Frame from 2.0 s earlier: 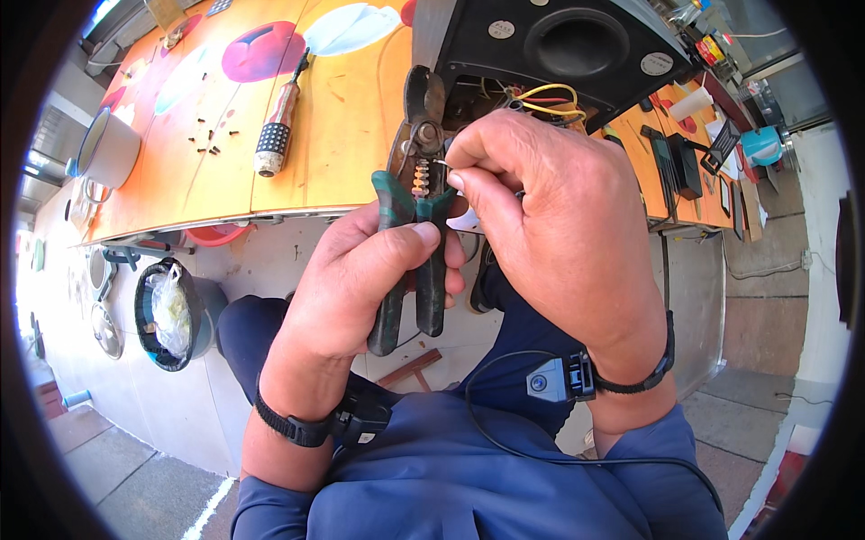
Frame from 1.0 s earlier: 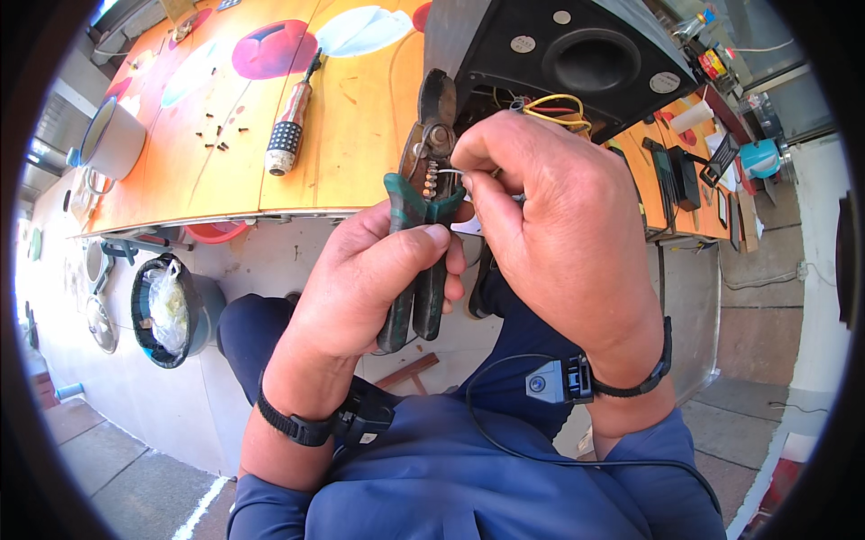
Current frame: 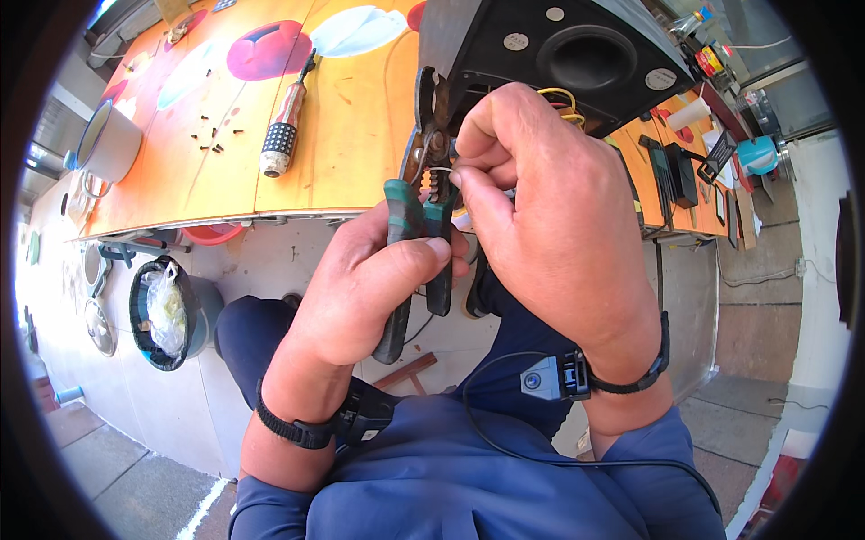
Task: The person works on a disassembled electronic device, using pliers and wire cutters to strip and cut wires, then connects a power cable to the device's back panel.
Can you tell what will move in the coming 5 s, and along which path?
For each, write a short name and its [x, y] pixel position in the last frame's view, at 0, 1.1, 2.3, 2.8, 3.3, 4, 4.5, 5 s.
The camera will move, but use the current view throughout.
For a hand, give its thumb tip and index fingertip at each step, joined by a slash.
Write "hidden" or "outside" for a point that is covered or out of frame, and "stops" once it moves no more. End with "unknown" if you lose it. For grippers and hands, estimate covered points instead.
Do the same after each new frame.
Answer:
green-handled wire stripping pliers: [423, 197] [462, 179] [454, 178] [450, 180] [434, 187] [217, 164] [216, 138] [223, 116]
left hand: [439, 242]/[457, 224] [464, 239]/[431, 176] [453, 234]/[420, 176] [440, 232]/[413, 174] [437, 240]/[416, 188] [248, 196]/[223, 165] [229, 168]/[187, 155] [236, 136]/[194, 135]
right hand: [472, 166]/[479, 146] [492, 168]/[499, 148] [491, 171]/[492, 149] [494, 173]/[498, 155] [484, 175]/[485, 153] [471, 176]/[474, 156] [462, 185]/[464, 164] [459, 205]/[468, 173]

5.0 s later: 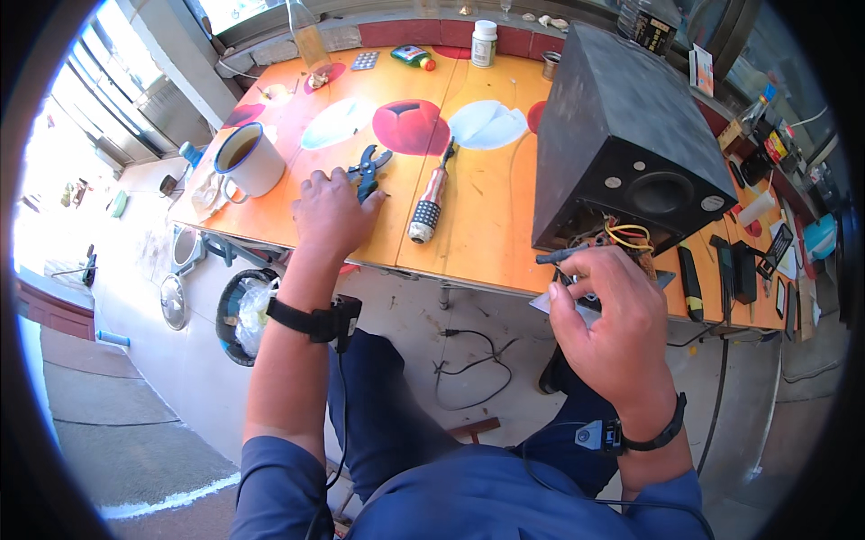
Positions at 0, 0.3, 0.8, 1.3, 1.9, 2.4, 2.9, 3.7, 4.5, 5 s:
green-handled wire stripping pliers: [366, 173] [351, 150] [343, 152] [336, 155] stops
orange-handled scissors: hidden hidden hidden hidden [721, 196] [721, 196] [721, 196] [719, 201] [755, 220] [594, 438]
metal back panel with circuit board: [546, 300] [546, 300] [572, 305] [574, 311] [613, 304] stops
left hand: [376, 193]/[336, 180] [363, 169]/[326, 164] [355, 164]/[316, 157] [333, 194]/[303, 170] [368, 378]/[361, 355] [372, 362]/[367, 341] [361, 406]/[367, 384] [358, 436]/[353, 412] [367, 376]/[366, 359] [493, 430]/[508, 420]
right hand: [558, 293]/[569, 271] [562, 294]/[580, 272] [569, 315]/[587, 293] [580, 316]/[602, 294] [579, 430]/[583, 407] [624, 395]/[623, 387] [722, 212]/[721, 208] [716, 219]/[729, 220] [770, 226]/[769, 222] [623, 421]/[617, 412]

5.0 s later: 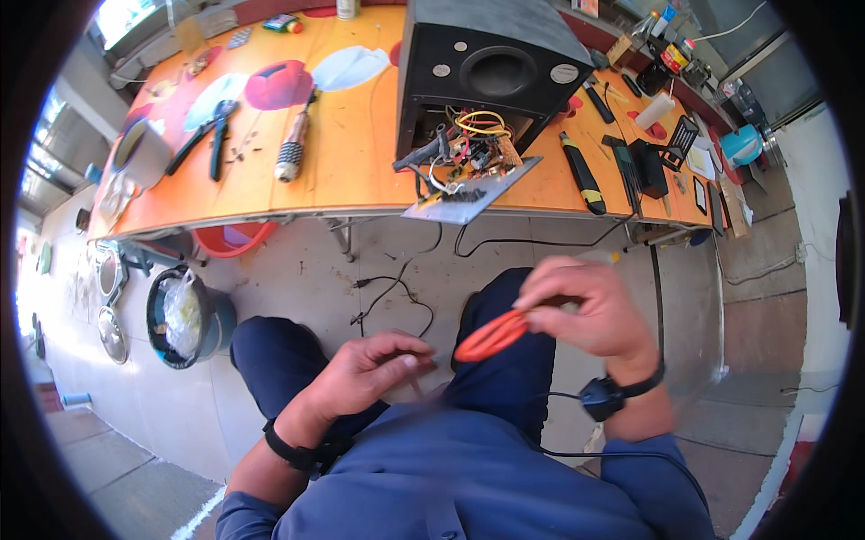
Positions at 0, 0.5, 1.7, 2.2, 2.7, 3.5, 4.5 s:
orange-handled scissors: [495, 333] [404, 392] [360, 205] [384, 177] [360, 184] [403, 225] [399, 214]
thin white wire: [435, 178] hidden [433, 174] [436, 166] [433, 168] [428, 167] [424, 162]
left hand: [406, 358]/[420, 346] [390, 387]/[407, 363] [398, 209]/[371, 197] [429, 187]/[403, 171] [405, 188]/[395, 178] [413, 250]/[402, 233] [416, 244]/[401, 233]
right hand: [533, 318]/[522, 308] [431, 354]/[414, 346] [447, 207]/[450, 185] [451, 198]/[443, 179] [446, 195]/[437, 183] [443, 195]/[432, 178] [439, 194]/[427, 177]

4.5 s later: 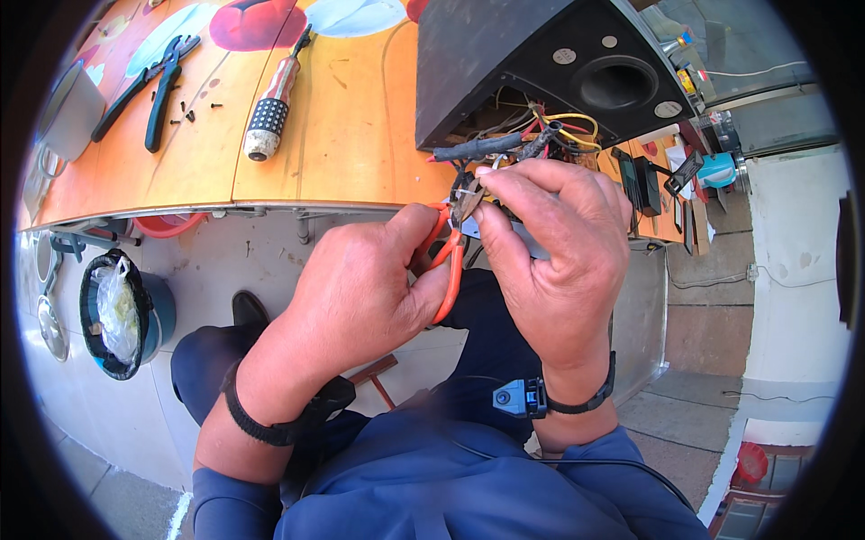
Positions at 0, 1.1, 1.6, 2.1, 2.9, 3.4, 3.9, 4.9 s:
orange-handled scissors: [451, 236] [453, 235] [450, 234] [449, 237] [448, 236] [449, 237] [452, 236] [402, 189]
left hand: [446, 266]/[423, 248] [452, 259]/[428, 241] [443, 259]/[426, 224] [425, 255]/[424, 218] [436, 248]/[427, 227] [447, 256]/[434, 236] [451, 253]/[438, 229] [463, 190]/[439, 166]

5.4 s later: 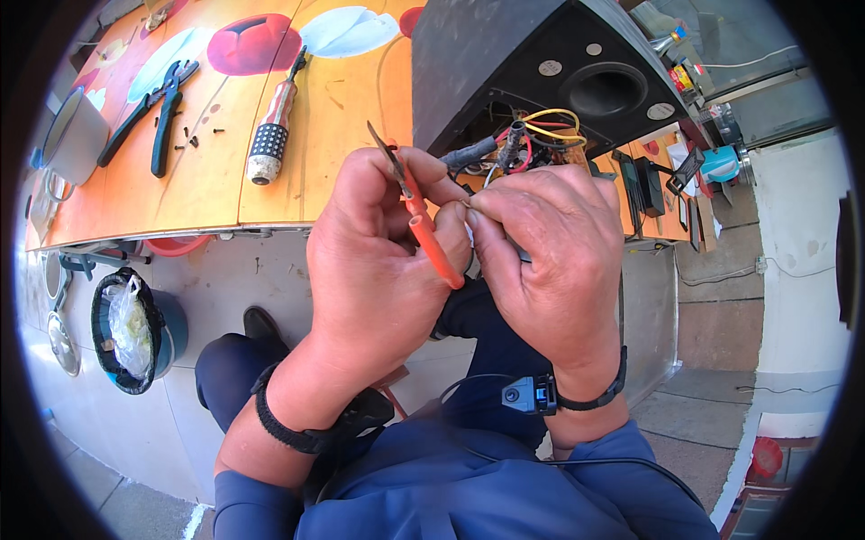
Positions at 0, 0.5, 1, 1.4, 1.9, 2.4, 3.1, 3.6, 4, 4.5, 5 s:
orange-handled scissors: [418, 216] [428, 205] [403, 214] [444, 237] [449, 236] [450, 237] [453, 240] [451, 241] [451, 239] [416, 224] [405, 190]
left hand: [465, 209]/[434, 173] [446, 197]/[428, 167] [413, 228]/[407, 200] [412, 258]/[409, 230] [430, 266]/[420, 247] [436, 266]/[428, 248] [432, 268]/[428, 251] [444, 260]/[418, 255] [433, 260]/[426, 251] [407, 244]/[416, 214] [471, 200]/[453, 193]
right hand: [484, 220]/[485, 204] [484, 220]/[481, 207] [486, 206]/[484, 194] [492, 206]/[487, 188] [492, 204]/[490, 188] [489, 216]/[491, 191] [497, 201]/[496, 187] [496, 202]/[497, 187] [496, 202]/[497, 187] [497, 200]/[500, 187] [490, 213]/[480, 197]

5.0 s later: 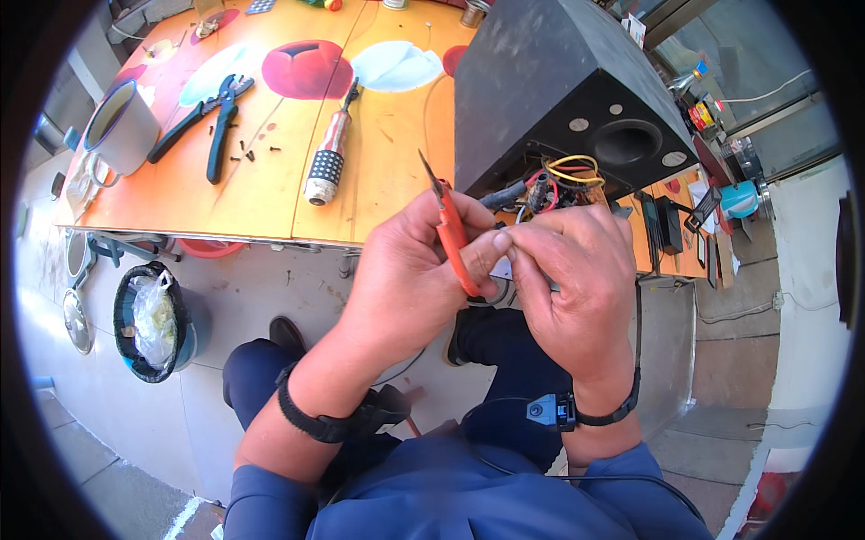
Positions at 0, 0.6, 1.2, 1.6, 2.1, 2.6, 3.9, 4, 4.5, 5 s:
orange-handled scissors: [449, 223] [476, 237] [438, 226] [453, 265] [444, 263] [437, 258] [499, 246] [486, 242] [460, 220] [451, 233]
metal back panel with circuit board: [503, 267] [503, 267] [503, 267] [503, 267] [503, 267] [503, 267] [558, 267] [552, 265] [540, 263] [549, 263]
thin white wire: [519, 216] [516, 222] [516, 221] [515, 215] [532, 248] stops
left hand: [506, 236]/[490, 229] [514, 243]/[502, 225] [493, 235]/[477, 214] [466, 290]/[457, 260] [455, 287]/[453, 264] [452, 281]/[452, 261] [529, 248]/[514, 233] [524, 241]/[507, 230] [504, 216]/[477, 222] [503, 239]/[476, 241]
right hand: [520, 248]/[514, 233] [525, 248]/[526, 222] [521, 252]/[516, 237] [521, 245]/[516, 231] [517, 256]/[528, 220] [508, 290]/[562, 218] [598, 253]/[589, 234] [594, 250]/[584, 232] [586, 239]/[564, 223] [604, 244]/[599, 221]

